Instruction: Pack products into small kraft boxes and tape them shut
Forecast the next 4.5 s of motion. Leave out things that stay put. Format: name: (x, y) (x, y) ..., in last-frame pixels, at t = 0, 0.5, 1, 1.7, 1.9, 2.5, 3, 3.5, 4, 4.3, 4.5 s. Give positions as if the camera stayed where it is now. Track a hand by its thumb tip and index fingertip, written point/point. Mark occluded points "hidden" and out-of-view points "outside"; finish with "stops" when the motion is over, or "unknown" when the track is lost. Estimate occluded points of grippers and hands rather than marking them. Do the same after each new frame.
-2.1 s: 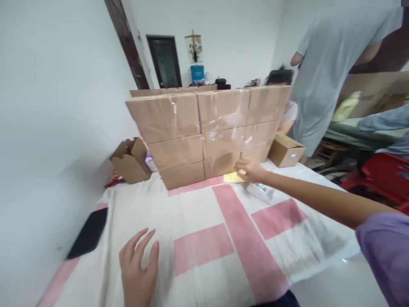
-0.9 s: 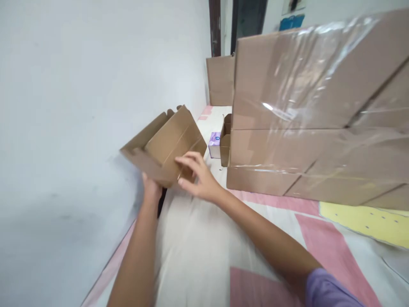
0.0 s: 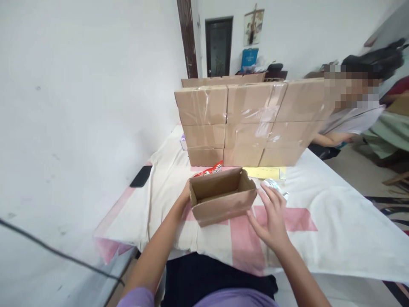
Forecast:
small kraft cardboard box: (220, 199) (222, 202) (219, 200) (222, 201) (228, 205) (225, 203) stops
red snack packet: hidden (224, 174) (236, 193) hidden hidden hidden hidden hidden hidden hidden hidden
short strip of clear tape: hidden hidden hidden hidden hidden hidden hidden hidden hidden (281, 201) (268, 210)
right hand: (248, 213)/(251, 194) (245, 205)/(248, 189) (244, 208)/(251, 191) (247, 203)/(251, 187) (250, 204)/(253, 190) (282, 184)/(283, 192) (276, 185)/(281, 187) (281, 195)/(285, 196) (278, 199)/(287, 204) (279, 198)/(286, 206) (269, 205)/(273, 207)

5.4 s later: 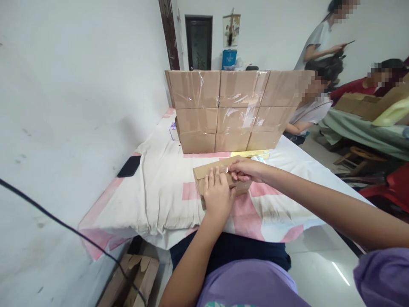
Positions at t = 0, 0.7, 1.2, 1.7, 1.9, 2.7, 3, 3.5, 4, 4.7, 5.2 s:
short strip of clear tape: (227, 170) (227, 174) (221, 176) (213, 175) (215, 175) (210, 184) (211, 185) (214, 186) (211, 185) (227, 167) (221, 172)
left hand: (232, 187)/(224, 173) (232, 186)/(221, 171) (222, 172)/(221, 166) (219, 169)/(220, 170) (219, 172)/(220, 171) (221, 180)/(224, 167) (221, 181)/(225, 167) (223, 183)/(227, 170) (221, 183)/(225, 170) (214, 171)/(218, 159) (226, 186)/(221, 174)
right hand: (226, 171)/(230, 173) (229, 179)/(228, 177) (233, 184)/(223, 177) (238, 165)/(237, 161) (232, 165)/(229, 171) (225, 179)/(225, 180) (225, 180)/(226, 181) (228, 178)/(231, 183) (226, 181)/(225, 185) (235, 165)/(238, 169) (225, 169)/(237, 167)

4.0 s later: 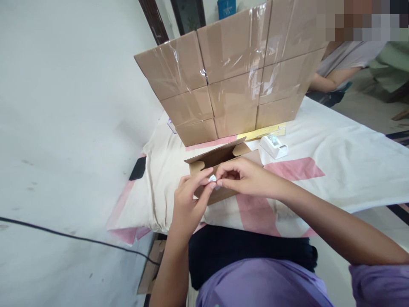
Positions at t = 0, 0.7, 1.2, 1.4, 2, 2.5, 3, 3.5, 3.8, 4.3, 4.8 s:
small kraft cardboard box: (224, 171) (226, 174) (225, 173) (226, 173) (226, 172) (227, 171) (228, 173) (225, 173) (219, 166) (221, 165) (212, 165)
short strip of clear tape: (213, 179) (230, 156) (226, 161) stops
left hand: (212, 185)/(213, 170) (207, 169)/(210, 153) (225, 183)/(219, 169) (226, 182)/(218, 169) (225, 182)/(218, 170) (225, 183)/(219, 169) (225, 184)/(219, 170) (221, 182)/(216, 167) (179, 152)/(184, 149) (183, 141)/(185, 138) (175, 132)/(172, 133)
right hand: (216, 184)/(216, 187) (228, 160)/(234, 164) (222, 163)/(234, 160) (223, 166)/(232, 160) (225, 169)/(228, 167) (227, 173)/(240, 170) (222, 167)/(231, 149) (236, 180)/(222, 147) (227, 168)/(220, 145) (220, 162)/(214, 145) (215, 164)/(209, 144)

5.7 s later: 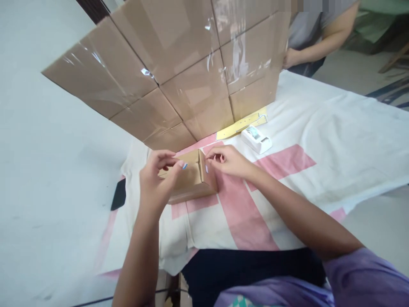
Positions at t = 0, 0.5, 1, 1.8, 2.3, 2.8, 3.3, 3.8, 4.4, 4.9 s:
small kraft cardboard box: (189, 177) (179, 179) stops
small blue and white sticker: (207, 169) (205, 168) (205, 169) (205, 168) (221, 127) (221, 140) (221, 156) (221, 174) stops
left hand: (182, 163)/(174, 157) (189, 161)/(183, 155) (190, 162)/(184, 156) (190, 162)/(184, 157) (189, 162)/(186, 157) (190, 163)/(186, 158) (189, 163)/(186, 157) (189, 163)/(186, 157) (188, 164)/(187, 158) (188, 164)/(188, 160)
right hand: (210, 162)/(208, 164) (204, 169)/(205, 167) (203, 170)/(206, 164) (203, 171)/(205, 165) (222, 131)/(220, 126) (229, 135)/(226, 129) (218, 130)/(220, 129) (214, 157)/(211, 160) (221, 174)/(217, 172) (224, 165)/(221, 167)

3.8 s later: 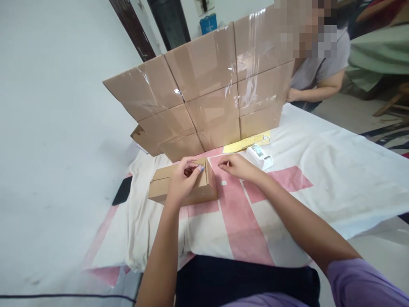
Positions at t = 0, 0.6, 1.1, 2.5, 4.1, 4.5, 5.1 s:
left hand: (200, 167)/(198, 161) (199, 167)/(198, 162) (199, 168)/(199, 164) (194, 168)/(197, 166) (196, 168)/(198, 168) stops
right hand: (221, 167)/(217, 168) (224, 184)/(220, 181) (228, 176)/(224, 177) (234, 152)/(235, 150) (231, 156)/(232, 151) (231, 157)/(231, 152) (230, 150)/(232, 147)

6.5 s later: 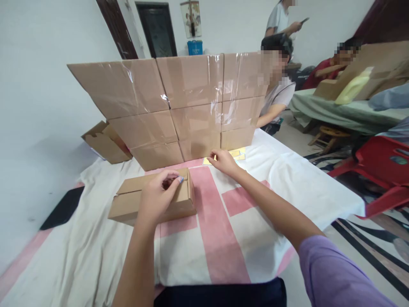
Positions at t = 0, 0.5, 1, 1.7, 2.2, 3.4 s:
small kraft cardboard box: (153, 197) (153, 197) (153, 197) (158, 193) stops
small blue and white sticker: (181, 179) (175, 177) (151, 180) hidden hidden hidden
small blue and white sticker: (208, 159) (182, 177) (198, 186) (195, 190) (193, 188) (194, 184)
left hand: (178, 178)/(179, 177) (176, 176)/(174, 171) (150, 178)/(152, 174) (147, 188)/(139, 170) (147, 189)/(144, 171) (148, 191)/(151, 176)
right hand: (209, 158)/(209, 160) (186, 173)/(183, 176) (196, 186)/(198, 187) (194, 190)/(195, 191) (192, 188)/(195, 190) (197, 188)/(190, 183)

